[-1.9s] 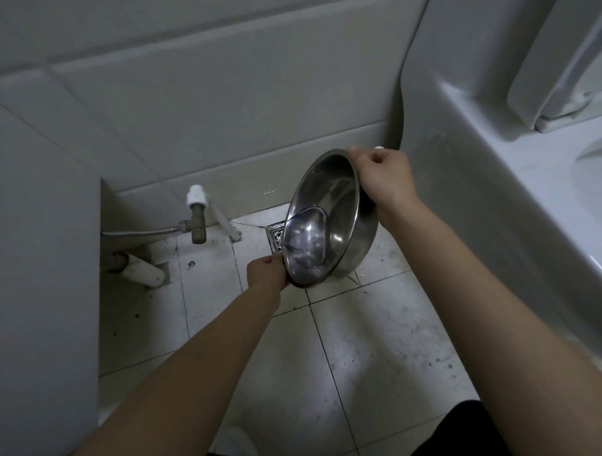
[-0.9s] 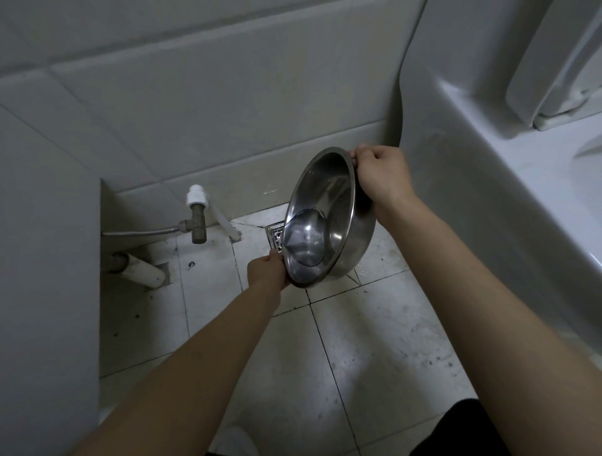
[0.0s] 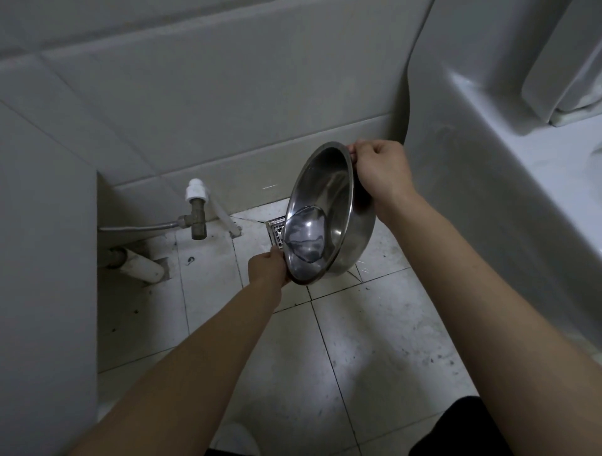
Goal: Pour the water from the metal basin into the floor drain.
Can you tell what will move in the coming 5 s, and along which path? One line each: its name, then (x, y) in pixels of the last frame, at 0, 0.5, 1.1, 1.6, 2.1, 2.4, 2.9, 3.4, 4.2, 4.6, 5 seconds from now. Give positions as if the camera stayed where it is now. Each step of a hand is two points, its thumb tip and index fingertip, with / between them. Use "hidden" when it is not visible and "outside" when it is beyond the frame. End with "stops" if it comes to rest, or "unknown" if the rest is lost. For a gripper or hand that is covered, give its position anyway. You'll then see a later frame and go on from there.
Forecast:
left hand: (276, 250)/(291, 257) (276, 250)/(290, 259) (276, 248)/(286, 256) (275, 249)/(287, 258) (276, 250)/(289, 258) (280, 250)/(288, 255) (282, 249)/(287, 253) (284, 249)/(291, 255) (285, 252)/(297, 259) stops
right hand: (363, 146)/(342, 155) (354, 146)/(335, 162) (350, 150)/(330, 162) (346, 149)/(326, 160) (340, 147)/(325, 163) (338, 147)/(320, 160) (337, 145)/(324, 163) (336, 147)/(326, 165) (327, 149)/(321, 165) (321, 147)/(319, 164) (313, 147)/(313, 167)

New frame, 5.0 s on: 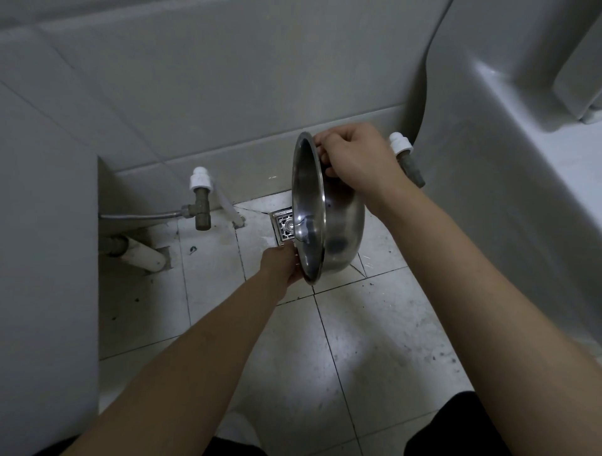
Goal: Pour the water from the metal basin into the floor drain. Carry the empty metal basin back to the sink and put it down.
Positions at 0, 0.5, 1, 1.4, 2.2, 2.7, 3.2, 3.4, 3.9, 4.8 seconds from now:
left hand: (292, 249)/(304, 253) (283, 240)/(302, 250) (270, 235)/(305, 253) (273, 235)/(307, 254) (272, 236)/(306, 253) (272, 236)/(304, 251) (255, 234)/(281, 246) (265, 241)/(274, 246) (254, 234)/(251, 224) (227, 204)/(217, 191)
right hand: (327, 137)/(325, 158) (328, 136)/(306, 149) (326, 134)/(309, 151) (326, 135)/(311, 154) (309, 138)/(310, 149) (315, 139)/(316, 140) (353, 152)/(352, 149) (364, 162)/(364, 158) (383, 194)/(384, 204) (428, 199)/(419, 214)

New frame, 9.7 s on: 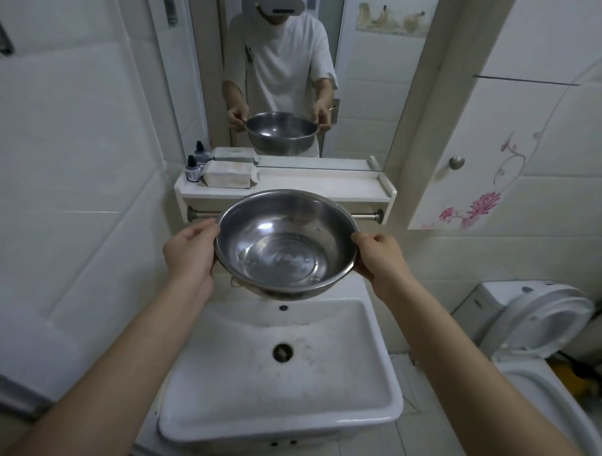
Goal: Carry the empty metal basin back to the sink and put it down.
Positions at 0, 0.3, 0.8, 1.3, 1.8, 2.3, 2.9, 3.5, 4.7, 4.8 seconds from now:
stainless steel basin: (286, 244) (281, 271) (275, 302) (277, 330) (282, 347) (281, 350) (282, 344) (285, 351) stops
left hand: (220, 228)/(217, 221) (219, 258)/(216, 251) (215, 296)/(213, 288) (220, 325)/(218, 319) (228, 346)/(225, 340) (230, 352)/(228, 346) (236, 350)/(237, 343) (242, 356)/(243, 350) (239, 362)/(238, 354) (239, 361)/(238, 353)
right hand: (356, 237)/(354, 243) (346, 263)/(346, 271) (334, 296)/(332, 298) (332, 322)/(330, 329) (332, 339)/(326, 347) (328, 344)/(324, 349) (324, 342)/(320, 344) (323, 352)/(321, 350) stops

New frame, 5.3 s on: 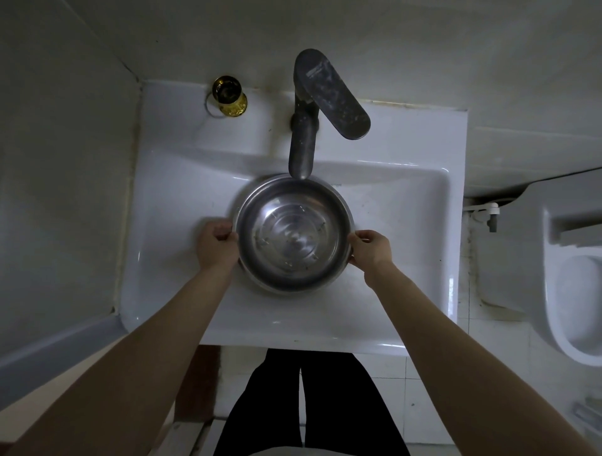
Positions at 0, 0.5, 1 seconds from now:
left hand: (232, 238)/(231, 226) (235, 236)/(234, 226) (249, 229)/(222, 211)
right hand: (351, 237)/(350, 235) (351, 238)/(350, 236) (344, 225)/(364, 216)

